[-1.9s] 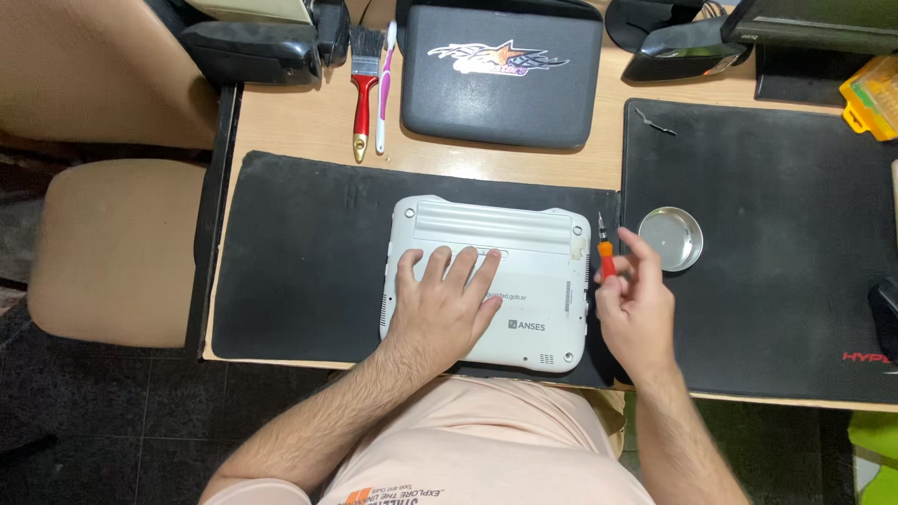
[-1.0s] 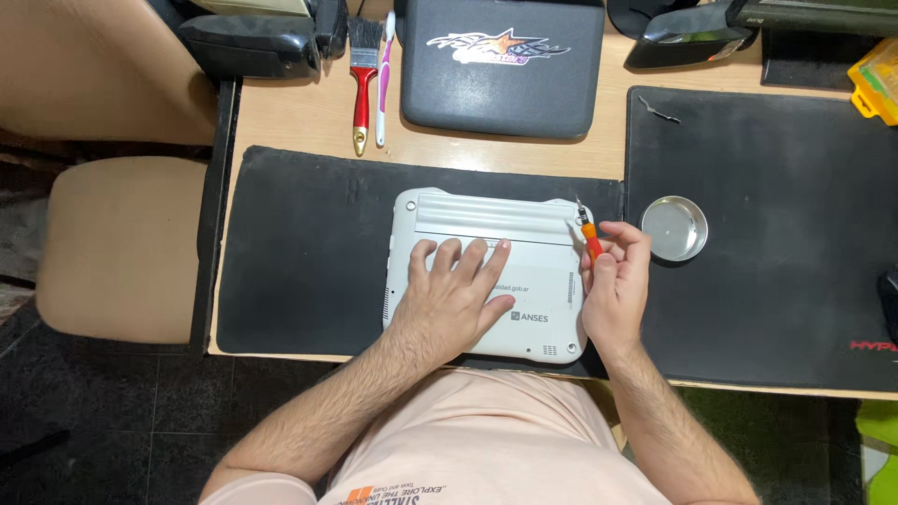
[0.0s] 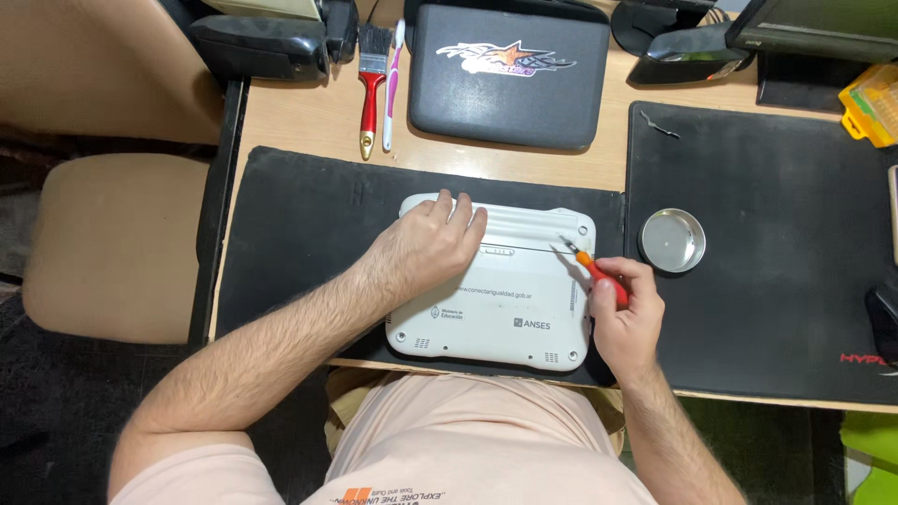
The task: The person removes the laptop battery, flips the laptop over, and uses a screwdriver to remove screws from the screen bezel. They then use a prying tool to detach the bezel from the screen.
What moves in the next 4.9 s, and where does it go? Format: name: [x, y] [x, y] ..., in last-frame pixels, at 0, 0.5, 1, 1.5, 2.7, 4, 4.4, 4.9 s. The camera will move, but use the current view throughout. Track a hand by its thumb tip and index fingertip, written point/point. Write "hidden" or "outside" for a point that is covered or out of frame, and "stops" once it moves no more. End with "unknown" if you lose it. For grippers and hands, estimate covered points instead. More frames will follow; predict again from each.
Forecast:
laptop battery pack: [500, 227] [499, 227] [500, 224] [501, 217] [309, 216] [305, 120] [319, 118] [308, 115]
red and orange screwdriver: [589, 264] [540, 293] [539, 285] [548, 289] [604, 274] stops
pink and white toothbrush: [393, 87] [393, 87] [393, 87] [393, 87] [393, 87] [393, 87] [402, 79] [400, 62]
left hand: [462, 236]/[479, 216] [462, 234]/[470, 217] [473, 233]/[475, 212] [486, 227]/[486, 210] [323, 240]/[300, 204] [321, 138]/[332, 100] [336, 139]/[355, 104] [413, 137]/[388, 84]
right hand: [608, 276]/[606, 260] [530, 287]/[524, 273] [532, 292]/[524, 272] [535, 288]/[526, 272] [598, 280]/[602, 240] [602, 276]/[604, 241] [601, 276]/[604, 239] [606, 270]/[609, 231]

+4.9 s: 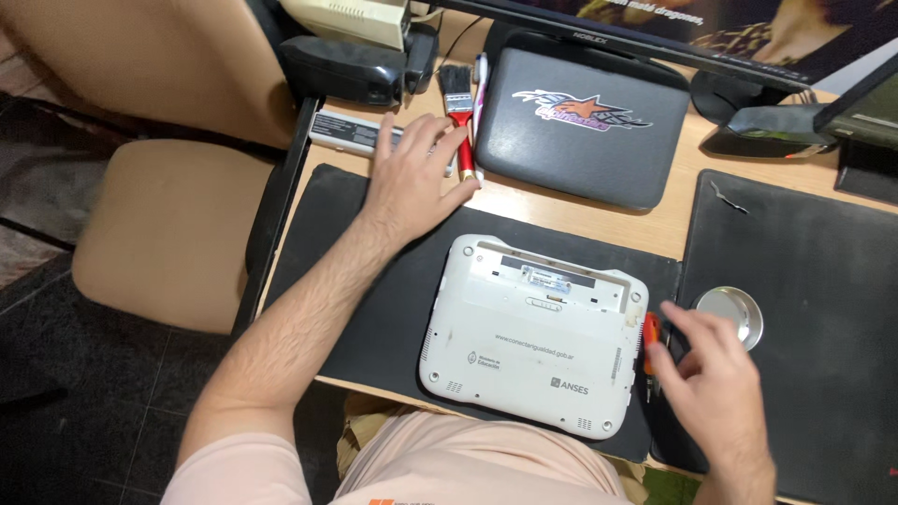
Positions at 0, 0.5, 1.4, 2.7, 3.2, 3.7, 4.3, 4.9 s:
red and orange screwdriver: [650, 351] [650, 351] [650, 351] [650, 351] [656, 351] [676, 336] [702, 395] [619, 352]
red-handled paintbrush: [460, 123] [467, 106] [465, 90] [478, 135] stops
pink and white toothbrush: [478, 109] [491, 103] [491, 108] [521, 143] stops
left hand: [478, 183]/[463, 128] [514, 181]/[494, 129] [489, 121]/[466, 96] [503, 316]/[503, 279] [517, 336]/[497, 291] [524, 345]/[508, 295] [629, 320]/[580, 280] [553, 228]/[570, 262]
right hand: [656, 348]/[665, 307] [623, 242]/[648, 198] [634, 252]/[649, 217] [628, 387]/[625, 370] [644, 361]/[664, 335] [667, 340]/[671, 316] [669, 381]/[653, 360] [582, 344]/[592, 357]

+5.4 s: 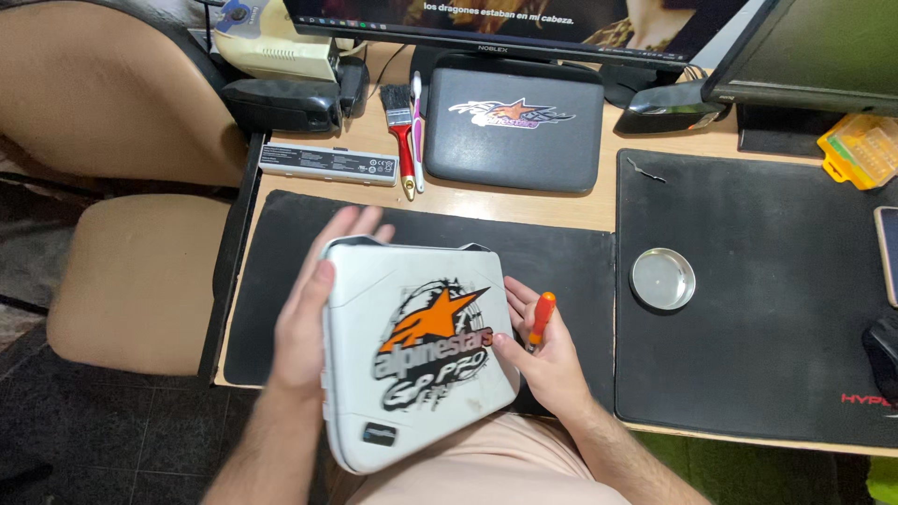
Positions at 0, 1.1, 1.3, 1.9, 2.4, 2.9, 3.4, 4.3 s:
white netbook laptop: [421, 351] [487, 332] [488, 333] [493, 330] [495, 280] [497, 309] [484, 383] [487, 374]
red and orange screwdriver: [540, 324] [636, 351] [636, 351] [645, 344] [623, 355] [678, 402] [679, 426] [669, 397]
left hand: [331, 265]/[352, 209] [421, 397]/[448, 290] [404, 417]/[437, 316] [375, 343]/[417, 282] [405, 203]/[420, 200] [399, 233]/[421, 236] [402, 306]/[397, 331] [414, 313]/[387, 331]
right hand: [493, 338]/[525, 332] [597, 348]/[619, 354] [604, 345]/[624, 351] [571, 355]/[586, 321] [576, 353]/[608, 353] [616, 410]/[662, 401] [608, 442]/[663, 430] [610, 425]/[659, 408]

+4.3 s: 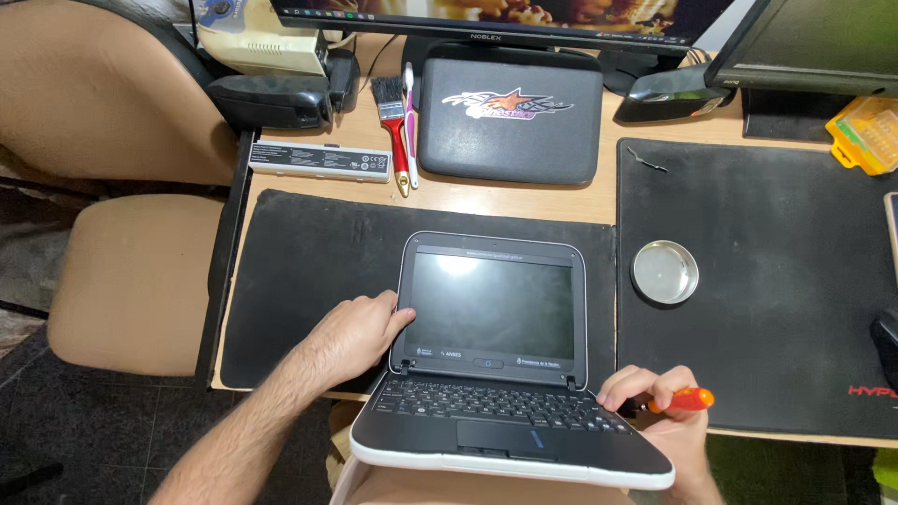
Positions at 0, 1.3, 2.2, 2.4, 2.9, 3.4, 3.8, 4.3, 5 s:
red and orange screwdriver: [673, 401] [724, 472] [607, 223] [607, 220] [692, 242] [647, 240] [653, 229] [605, 230] [598, 233]
small round metal dish: [665, 272] [665, 272] [665, 272] [665, 272] [665, 271] [633, 260] [621, 263] stops
left hand: [412, 313]/[385, 331] [479, 270]/[472, 226] [548, 277]/[556, 248] [547, 275]/[558, 246] [541, 290]/[562, 243] [536, 298]/[553, 246] [538, 304]/[557, 245] [542, 301]/[558, 258] [540, 294]/[553, 259]
right hand: [613, 426]/[663, 408] outside/[701, 484] [586, 222]/[612, 202] [584, 221]/[615, 199] [639, 305]/[688, 245] [613, 295]/[642, 241] [621, 252]/[645, 229] [598, 228]/[612, 199] [593, 232]/[604, 212]

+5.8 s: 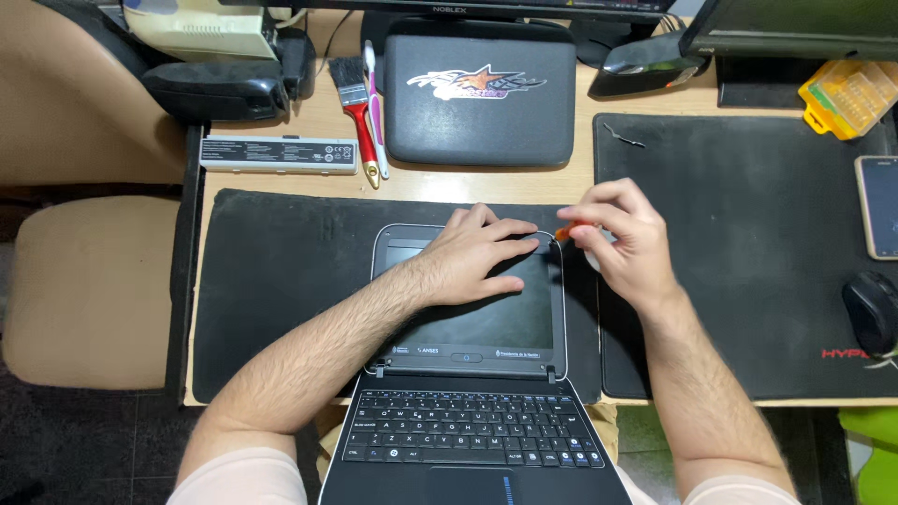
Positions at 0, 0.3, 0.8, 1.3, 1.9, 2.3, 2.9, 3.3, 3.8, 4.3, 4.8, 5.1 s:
red and orange screwdriver: [571, 230] [567, 218] [576, 223] [572, 220] [577, 222] [574, 220] [579, 219] [573, 218] [570, 215] [655, 199] [652, 194] [561, 212]
left hand: [521, 284]/[532, 247] [522, 289]/[535, 243] [523, 287]/[534, 243] [522, 285]/[535, 243] [522, 285]/[534, 244] [522, 285]/[534, 242] [493, 274]/[502, 254] [493, 269]/[501, 253] [494, 268]/[501, 255] [488, 276]/[490, 271] [487, 270]/[488, 268] [396, 213]/[408, 214]
right hand: [569, 222]/[563, 210] [577, 207]/[567, 180] [590, 212]/[588, 191] [588, 202]/[578, 199] [587, 206]/[589, 199] [593, 201]/[586, 198] [592, 205]/[588, 190] [578, 212]/[583, 195] [580, 206]/[567, 186] [622, 226]/[644, 181] [621, 214]/[627, 208] [540, 232]/[552, 203]

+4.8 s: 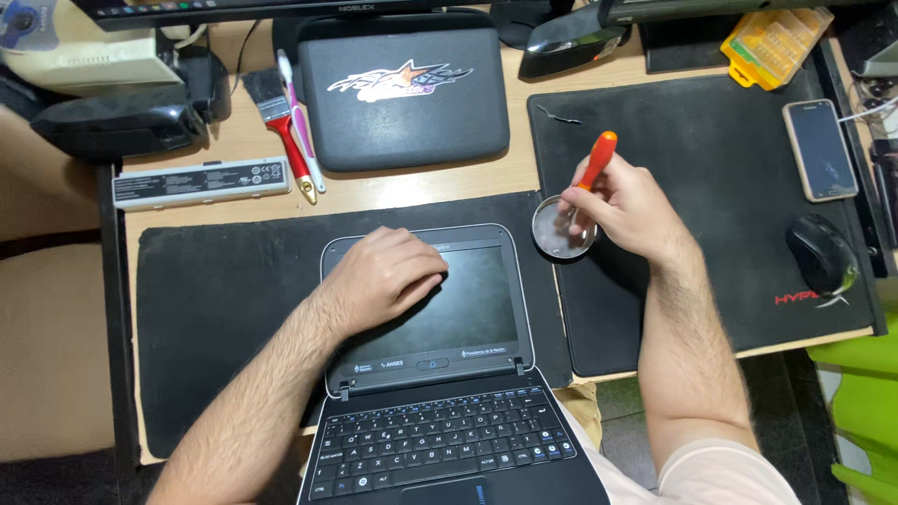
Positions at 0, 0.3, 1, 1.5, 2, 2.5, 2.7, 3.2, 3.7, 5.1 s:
red and orange screwdriver: [591, 171] [505, 204] [331, 213] [327, 225] [315, 242] [313, 234] [311, 237] [311, 239] [318, 233] [320, 228]
left hand: [441, 274]/[441, 271] [338, 230]/[350, 229] [320, 263]/[327, 252] [319, 262]/[327, 252] [335, 260]/[330, 247] [334, 253]/[307, 241] [337, 249]/[320, 198] [332, 252]/[320, 197] [339, 251]/[321, 240] [328, 261]/[319, 240]
right hand: [565, 196]/[570, 188] [488, 227]/[495, 195] [325, 233]/[332, 214] [323, 246]/[329, 221] [303, 232]/[291, 223] [314, 222]/[292, 203] [301, 241]/[287, 234] [317, 225]/[287, 216] [316, 229]/[303, 231] [319, 222]/[294, 209]

